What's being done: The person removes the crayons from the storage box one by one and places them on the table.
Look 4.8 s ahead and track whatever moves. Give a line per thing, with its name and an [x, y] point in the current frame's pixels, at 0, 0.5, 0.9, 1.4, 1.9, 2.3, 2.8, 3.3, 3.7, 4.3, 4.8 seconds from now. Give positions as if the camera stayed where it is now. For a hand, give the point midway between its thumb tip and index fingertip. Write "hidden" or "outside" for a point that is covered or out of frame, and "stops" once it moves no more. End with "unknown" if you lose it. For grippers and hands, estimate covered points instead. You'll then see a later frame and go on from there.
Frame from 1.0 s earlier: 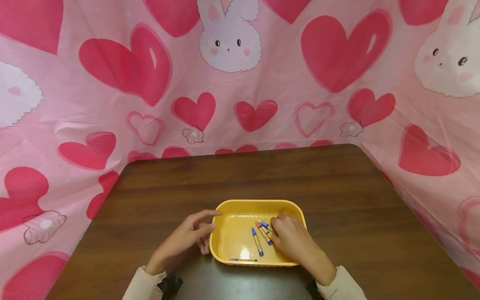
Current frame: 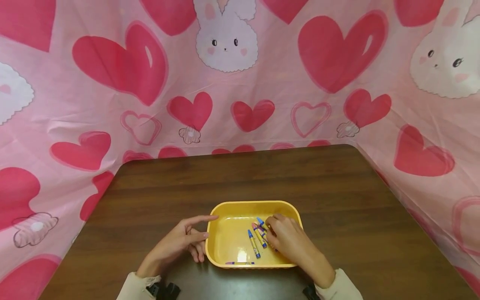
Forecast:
light blue crayon: [265, 227] [267, 222] [282, 212] [296, 209] [309, 209] [308, 218] [308, 221] stops
right hand: [269, 233] [270, 228] [285, 217] [297, 212] [310, 212] [311, 222] [310, 224] [314, 221] [321, 212] [303, 213] [282, 222]

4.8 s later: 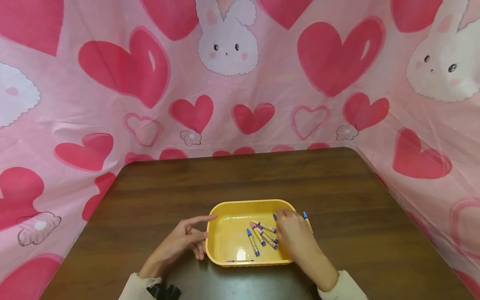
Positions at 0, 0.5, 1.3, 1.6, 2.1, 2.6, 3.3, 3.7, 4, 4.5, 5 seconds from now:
dark purple crayon: [277, 220] [273, 222] [271, 221] [272, 216] [297, 201] [310, 207] [313, 215] [312, 220] [312, 222] stops
right hand: [282, 223] [276, 232] [275, 227] [277, 221] [301, 205] [315, 212] [317, 219] [316, 223] stops

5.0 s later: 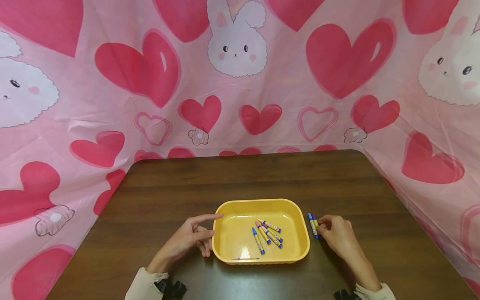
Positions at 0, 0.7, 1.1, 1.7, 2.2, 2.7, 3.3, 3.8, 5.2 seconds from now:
peach crayon: [272, 227] [272, 227] [272, 227] [272, 227] [271, 227] [269, 225] [269, 214] [277, 209] [320, 221]
right hand: [321, 228] [317, 217] [295, 213] [274, 223] [274, 235] [275, 230] [273, 221] [281, 217] [326, 229]

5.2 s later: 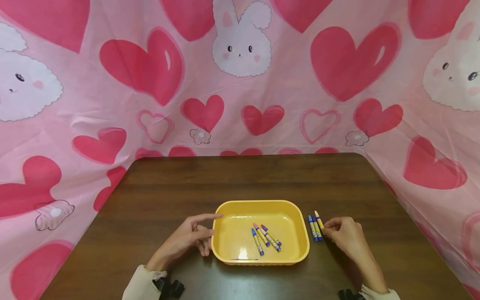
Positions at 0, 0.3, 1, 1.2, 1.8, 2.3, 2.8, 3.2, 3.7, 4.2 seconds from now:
right hand: [326, 232] [326, 235] [325, 234] [324, 233] [321, 221] [292, 219] [270, 227] [271, 238] [271, 239] [270, 234]

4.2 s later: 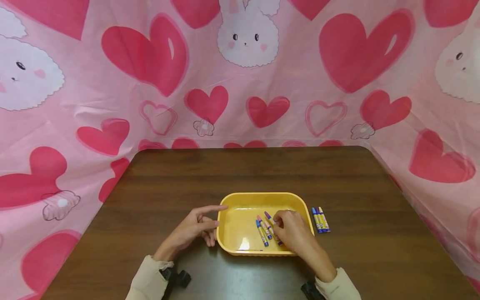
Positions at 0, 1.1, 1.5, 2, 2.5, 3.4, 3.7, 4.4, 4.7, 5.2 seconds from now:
magenta crayon: [272, 221] [275, 211] [283, 207] [303, 200] [323, 202] [329, 210] [328, 215] [328, 218] stops
right hand: [275, 227] [277, 217] [284, 213] [305, 206] [326, 206] [332, 214] [331, 219] [331, 223] [331, 223] [328, 214]

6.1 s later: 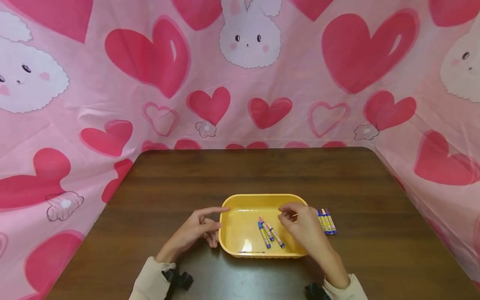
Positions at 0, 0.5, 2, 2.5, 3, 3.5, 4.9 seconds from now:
pale pink crayon: [277, 237] [276, 236] [275, 224] [279, 216] [283, 214] [299, 212] [333, 213]
right hand: [281, 217] [274, 229] [276, 227] [278, 220] [284, 219] [302, 216] [336, 215]

